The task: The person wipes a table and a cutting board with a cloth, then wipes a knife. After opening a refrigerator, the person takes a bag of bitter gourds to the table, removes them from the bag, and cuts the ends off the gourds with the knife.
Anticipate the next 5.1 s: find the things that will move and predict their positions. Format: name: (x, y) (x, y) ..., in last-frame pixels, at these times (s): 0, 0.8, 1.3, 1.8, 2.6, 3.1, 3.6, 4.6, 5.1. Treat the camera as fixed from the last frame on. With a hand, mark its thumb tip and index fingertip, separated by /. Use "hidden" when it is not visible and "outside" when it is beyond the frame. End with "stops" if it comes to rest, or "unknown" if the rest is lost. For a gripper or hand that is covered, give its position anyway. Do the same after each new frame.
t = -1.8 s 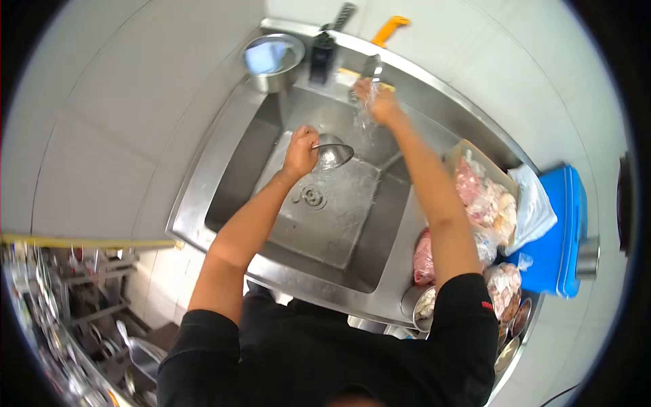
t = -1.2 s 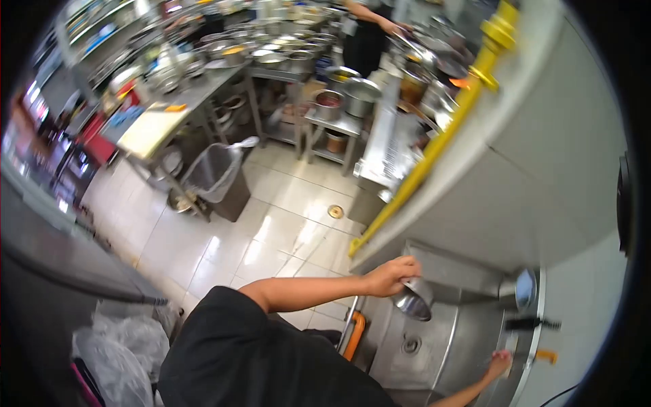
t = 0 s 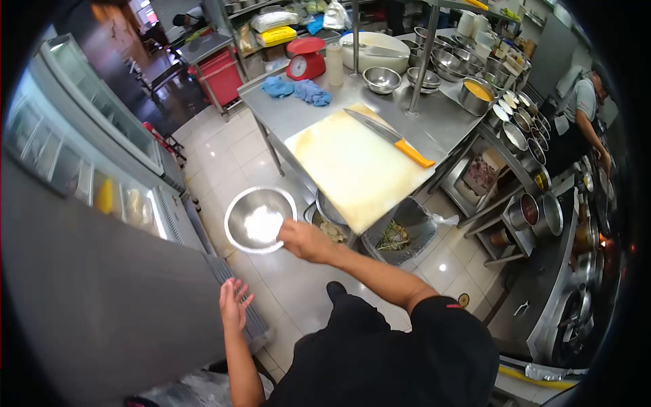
small steel bowl: (260, 220) (382, 78) stops
periwinkle blue cloth: (311, 94) (311, 94) (299, 111) (247, 100) (288, 102) stops
left hand: (229, 285)/(236, 281) (217, 229)/(217, 233) (206, 213)/(208, 216) (205, 173)/(206, 174) (216, 114)/(212, 127) (235, 86)/(240, 87) (287, 56)/(285, 63) (341, 34)/(334, 41) (344, 45)/(336, 50)
right hand: (286, 243)/(283, 238) (306, 81)/(317, 73) (281, 117)/(290, 107) (240, 86)/(243, 80) (218, 5)/outside outside outside outside outside

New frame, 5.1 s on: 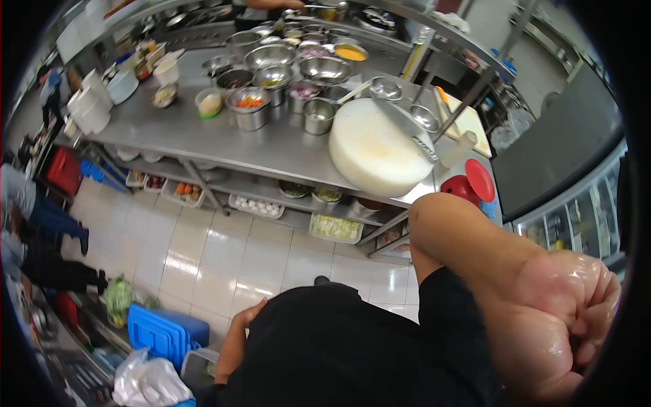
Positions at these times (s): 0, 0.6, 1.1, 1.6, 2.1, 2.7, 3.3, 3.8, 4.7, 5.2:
periwinkle blue cloth: (482, 181) (482, 181) (482, 181) (482, 181) (482, 181) (482, 181) (482, 181) (482, 181) (482, 180) (487, 164)
light blue cloth: (490, 209) (490, 209) (490, 209) (490, 209) (490, 209) (490, 209) (490, 209) (490, 209) (476, 212) (480, 184)
left hand: (265, 298)/(277, 311) (244, 304)/(259, 315) (216, 266)/(211, 273) (234, 238)/(232, 248) (239, 266)/(238, 277) (325, 257)/(307, 261) (493, 291)/(503, 271) (530, 253)/(532, 229) (491, 189)/(484, 184) (493, 166)/(488, 165)

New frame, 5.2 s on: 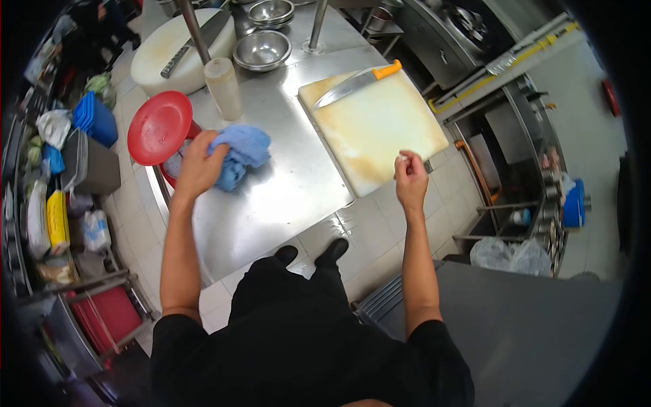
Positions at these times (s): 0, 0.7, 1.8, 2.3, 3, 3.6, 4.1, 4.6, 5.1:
periwinkle blue cloth: (240, 144) (236, 129) (345, 206) (355, 156) (342, 63) (361, 113) (373, 178) (396, 227) (380, 243)
light blue cloth: (230, 174) (210, 189) stops
knife with orange handle: (358, 83) (357, 92) (468, 159) (492, 147) (475, 103) (459, 94) (425, 127) (369, 229) (371, 278)
left hand: (223, 146)/(225, 140) (200, 90)/(205, 86) (346, 202)/(346, 196) (393, 131)/(387, 128) (365, 44)/(353, 42) (386, 80)/(372, 81) (396, 185)/(388, 179) (420, 244)/(411, 229) (399, 254)/(390, 253)
right hand: (398, 158)/(400, 153) (391, 90)/(391, 83) (465, 194)/(474, 196) (485, 171)/(492, 175) (478, 125)/(484, 127) (465, 112)/(470, 114) (446, 156)/(451, 152) (424, 222)/(424, 219) (420, 239)/(420, 241)

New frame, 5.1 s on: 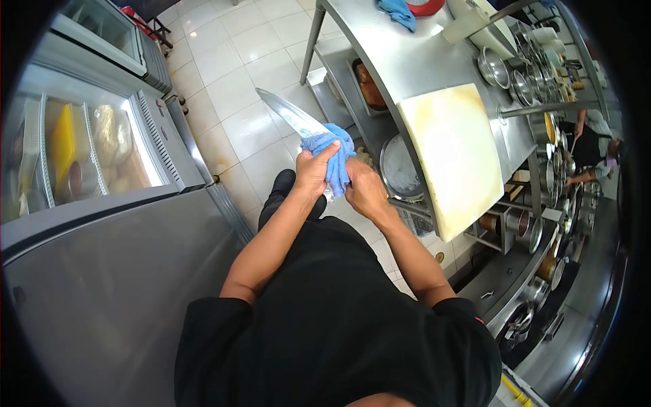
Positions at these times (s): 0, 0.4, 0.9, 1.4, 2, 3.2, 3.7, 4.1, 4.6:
periwinkle blue cloth: (332, 153) (295, 126) (381, 67) (431, 67) stops
knife with orange handle: (300, 120) (349, 163) (477, 164) (478, 153) (483, 170) stops
left hand: (337, 143)/(334, 138) (294, 106)/(290, 105) (410, 52)/(403, 48) (399, 26)/(380, 11) (202, 96)/(204, 104) outside outside outside (474, 8)/(469, 9)
right hand: (350, 180)/(350, 175) (379, 201)/(387, 200) (475, 205)/(481, 210) (482, 192)/(488, 196) (304, 2)/(311, 1) outside outside outside (550, 63)/(547, 68)

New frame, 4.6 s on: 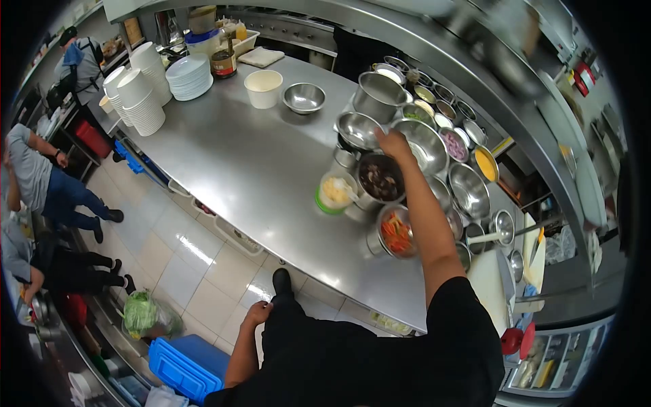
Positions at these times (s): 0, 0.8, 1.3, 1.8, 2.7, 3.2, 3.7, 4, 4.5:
small steel bowl: (358, 130) (315, 104) (440, 122) (538, 259) hidden hidden hidden hidden hidden
small steel bowl: (304, 98) (304, 98) (439, 127) (540, 265) hidden hidden hidden hidden hidden
left hand: (272, 305)/(266, 305) (226, 292)/(229, 297) (244, 285)/(245, 288) (288, 327)/(286, 327) (306, 358)/(299, 356) (241, 406)/(239, 402) unknown
right hand: (374, 132)/(386, 141) (329, 116)/(330, 113) (457, 139)/(464, 135) (541, 269)/(540, 270) (520, 213)/(519, 221) outside unknown

